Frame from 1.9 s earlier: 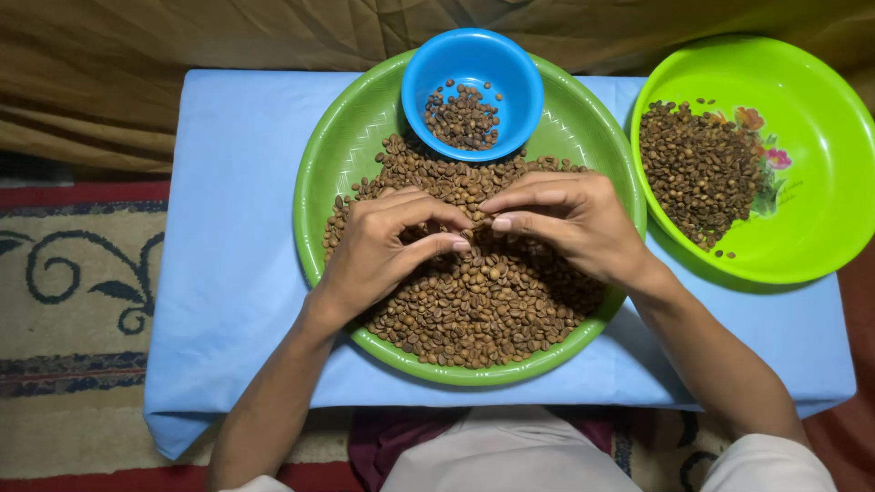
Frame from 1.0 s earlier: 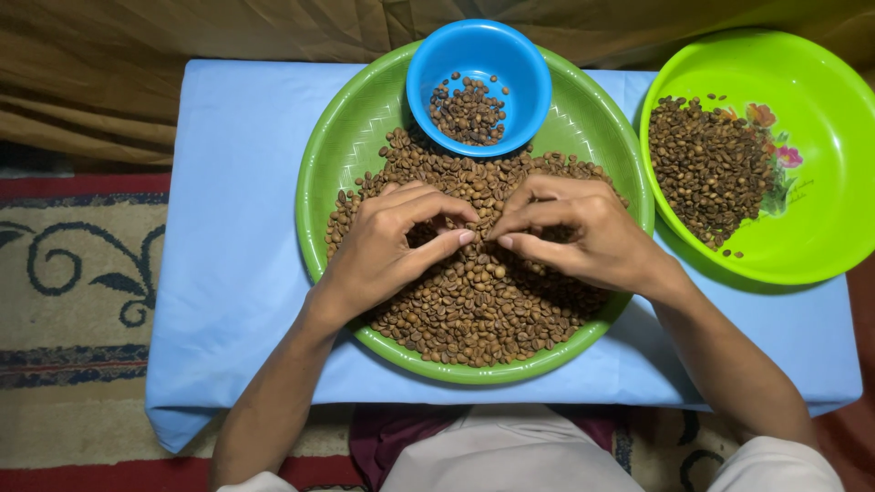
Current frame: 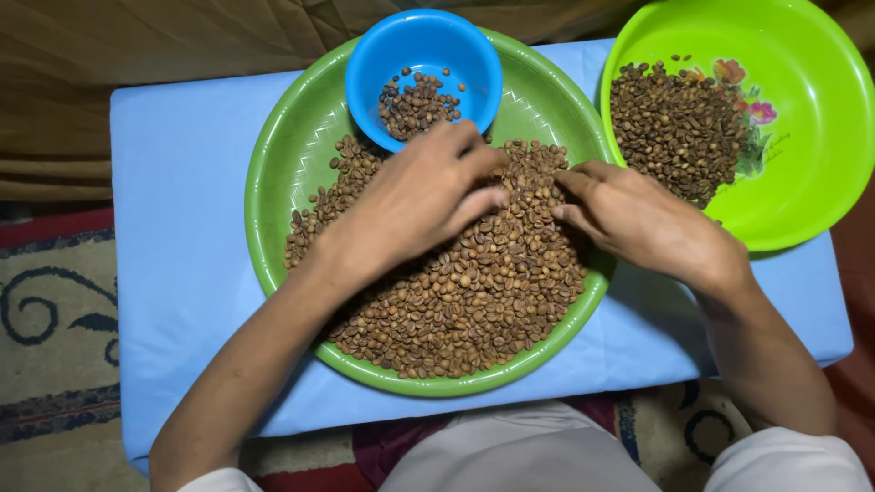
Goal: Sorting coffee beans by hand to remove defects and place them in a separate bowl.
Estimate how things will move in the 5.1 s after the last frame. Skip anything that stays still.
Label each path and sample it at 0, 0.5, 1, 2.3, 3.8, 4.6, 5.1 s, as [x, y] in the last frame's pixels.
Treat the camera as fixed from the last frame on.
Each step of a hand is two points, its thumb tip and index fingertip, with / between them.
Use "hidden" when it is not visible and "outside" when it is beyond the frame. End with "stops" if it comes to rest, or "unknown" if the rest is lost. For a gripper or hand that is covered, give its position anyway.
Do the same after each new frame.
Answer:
left hand: [512, 199]/[499, 169] [452, 254]/[467, 239] [388, 229]/[412, 225] [353, 227]/[400, 211] [349, 226]/[422, 220] [344, 235]/[417, 208] [344, 253]/[399, 222]
right hand: [556, 215]/[551, 186] [484, 242]/[460, 216] [560, 286]/[540, 223] [529, 202]/[514, 195] [511, 232]/[498, 206] [499, 218]/[487, 183] [494, 193]/[488, 165]

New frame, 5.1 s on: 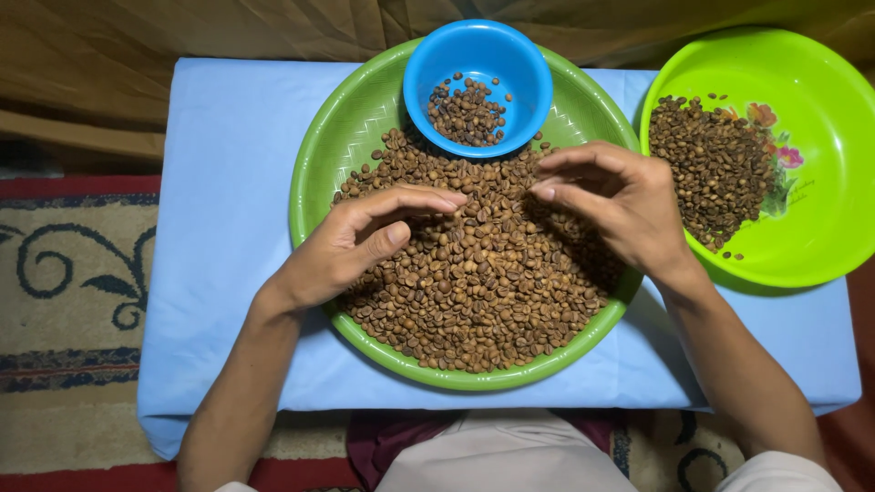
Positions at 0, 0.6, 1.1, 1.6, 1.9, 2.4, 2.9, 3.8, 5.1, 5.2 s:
left hand: [409, 226]/[456, 206] [445, 218]/[459, 207] [528, 220]/[531, 219] [529, 219]/[537, 210] [497, 220]/[491, 213] [435, 187]/[452, 175] [444, 206]/[459, 193] [459, 230]/[473, 212] [466, 223]/[471, 223] [445, 205]/[447, 219]
right hand: [541, 193]/[540, 165] [586, 133]/[571, 122] [594, 188]/[578, 175] [565, 202]/[560, 174] [527, 227]/[503, 211] [518, 194]/[527, 177] [509, 238]/[491, 234] [507, 286]/[494, 265] [514, 201]/[512, 205] [516, 143]/[537, 169]

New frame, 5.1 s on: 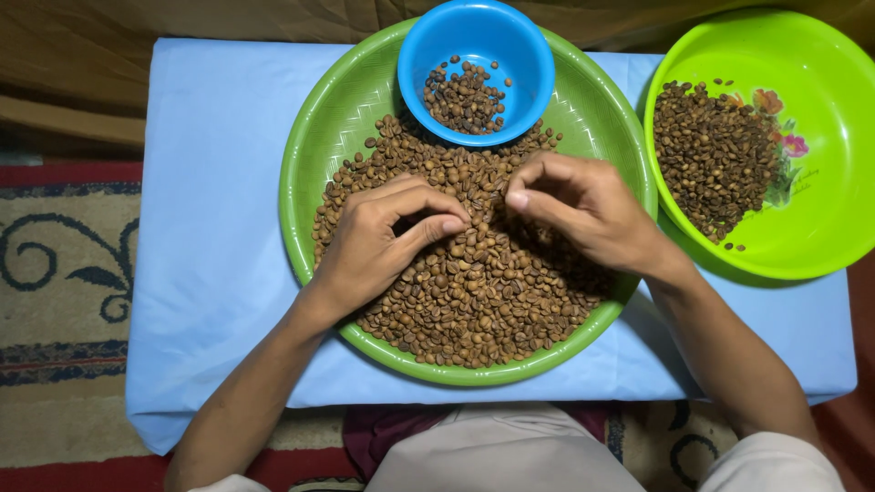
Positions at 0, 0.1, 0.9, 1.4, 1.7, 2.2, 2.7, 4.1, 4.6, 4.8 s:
left hand: [463, 213]/[468, 213] [441, 195]/[443, 208] [460, 70]/[473, 48] [479, 195]/[470, 156] [470, 212]/[477, 195] [432, 199]/[460, 196] [437, 195]/[461, 188] [466, 228]/[483, 205] [474, 238]/[489, 215] [473, 224]/[470, 213]
right hand: [513, 189]/[510, 193] [515, 128]/[537, 155] [580, 180]/[576, 174] [507, 145]/[495, 132] [499, 198]/[481, 182] [539, 207]/[481, 205] [566, 179]/[553, 157] [572, 293]/[559, 268] [554, 270]/[549, 257] [564, 176]/[601, 200]

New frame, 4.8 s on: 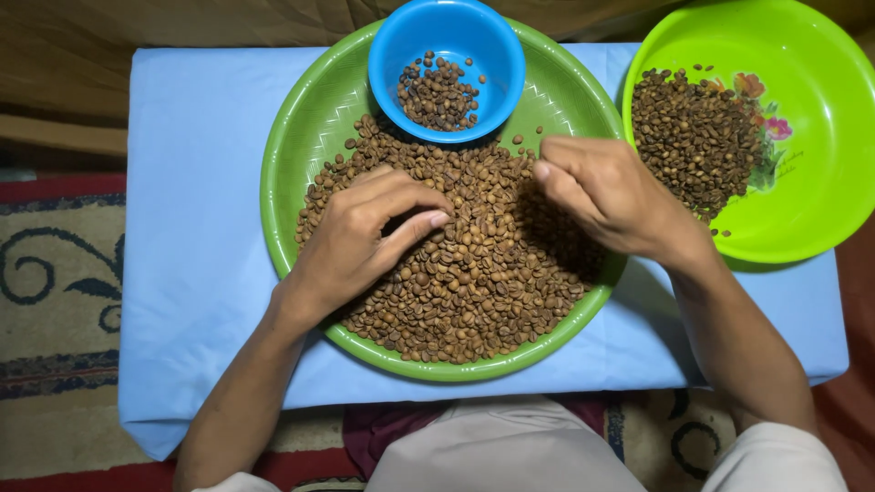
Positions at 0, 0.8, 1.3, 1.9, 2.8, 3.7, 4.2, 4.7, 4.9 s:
left hand: [447, 221]/[445, 210] [430, 186]/[439, 174] [460, 190]/[466, 182] [430, 187]/[449, 170] [422, 203]/[447, 187] [412, 200]/[437, 184] [412, 195]/[429, 181] [394, 216]/[401, 195] [370, 234]/[375, 207]
right hand: [537, 169]/[576, 192] [556, 141]/[553, 125] [502, 139]/[484, 135] [488, 201]/[462, 200] [504, 218]/[471, 191] [495, 135]/[546, 163] [445, 111]/[438, 70] [436, 238]/[420, 206] [445, 225]/[431, 213]

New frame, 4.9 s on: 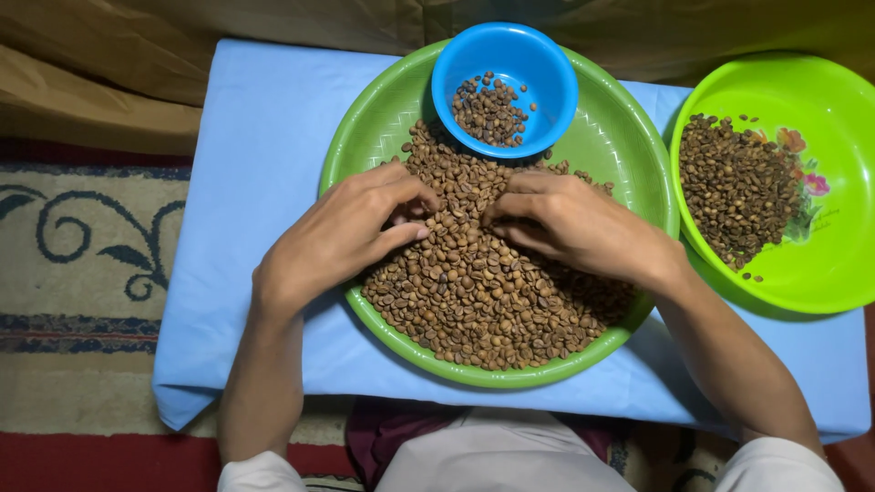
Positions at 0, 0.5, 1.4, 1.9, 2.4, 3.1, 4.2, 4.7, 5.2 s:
left hand: [427, 232]/[434, 208] [445, 289]/[438, 265] [456, 246]/[468, 241] [472, 256]/[486, 245] [467, 240]/[482, 218] [437, 225]/[454, 212] [349, 244]/[350, 218] [377, 248]/[388, 207] [453, 224]/[473, 206]
right hand: [499, 233]/[485, 221] [495, 254]/[479, 236] [509, 263]/[484, 255] [533, 232]/[490, 182] [523, 229]/[494, 201] [506, 226]/[494, 206] [379, 177]/[371, 161] [419, 222]/[414, 222] [526, 228]/[493, 218]

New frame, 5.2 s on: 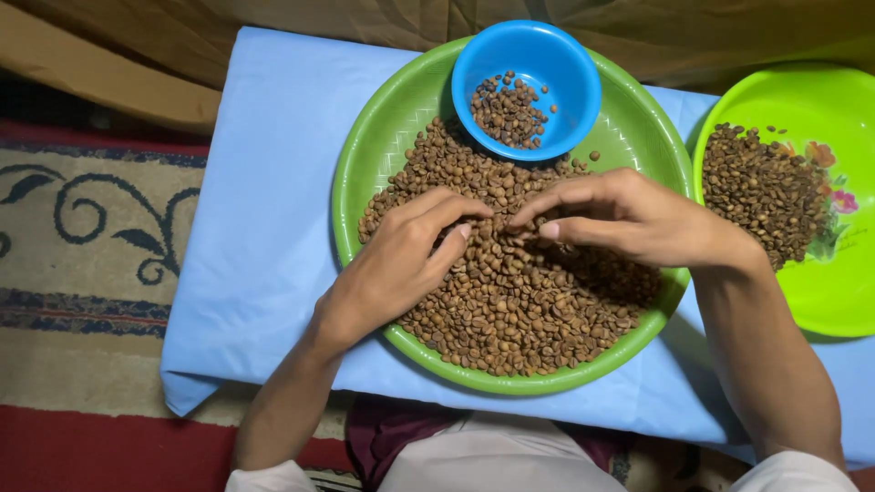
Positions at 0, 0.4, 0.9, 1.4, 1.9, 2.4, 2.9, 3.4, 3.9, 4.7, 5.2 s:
left hand: [469, 229]/[491, 211] [447, 223]/[481, 201] [440, 214]/[475, 192] [423, 193]/[431, 175] [441, 215]/[447, 199] [430, 216]/[433, 203] [477, 233]/[483, 223] [486, 252]/[495, 244] [489, 239]/[501, 228] [487, 240]/[495, 216] [488, 233]/[489, 224]
right hand: [545, 237]/[510, 224] [593, 216]/[530, 204] [581, 245]/[548, 216] [574, 256]/[544, 249] [562, 267]/[550, 256] [541, 272]/[536, 258] [567, 254]/[545, 239] [565, 269]/[539, 252] [562, 246]/[547, 235] [527, 253]/[508, 231] [569, 263]/[553, 259]

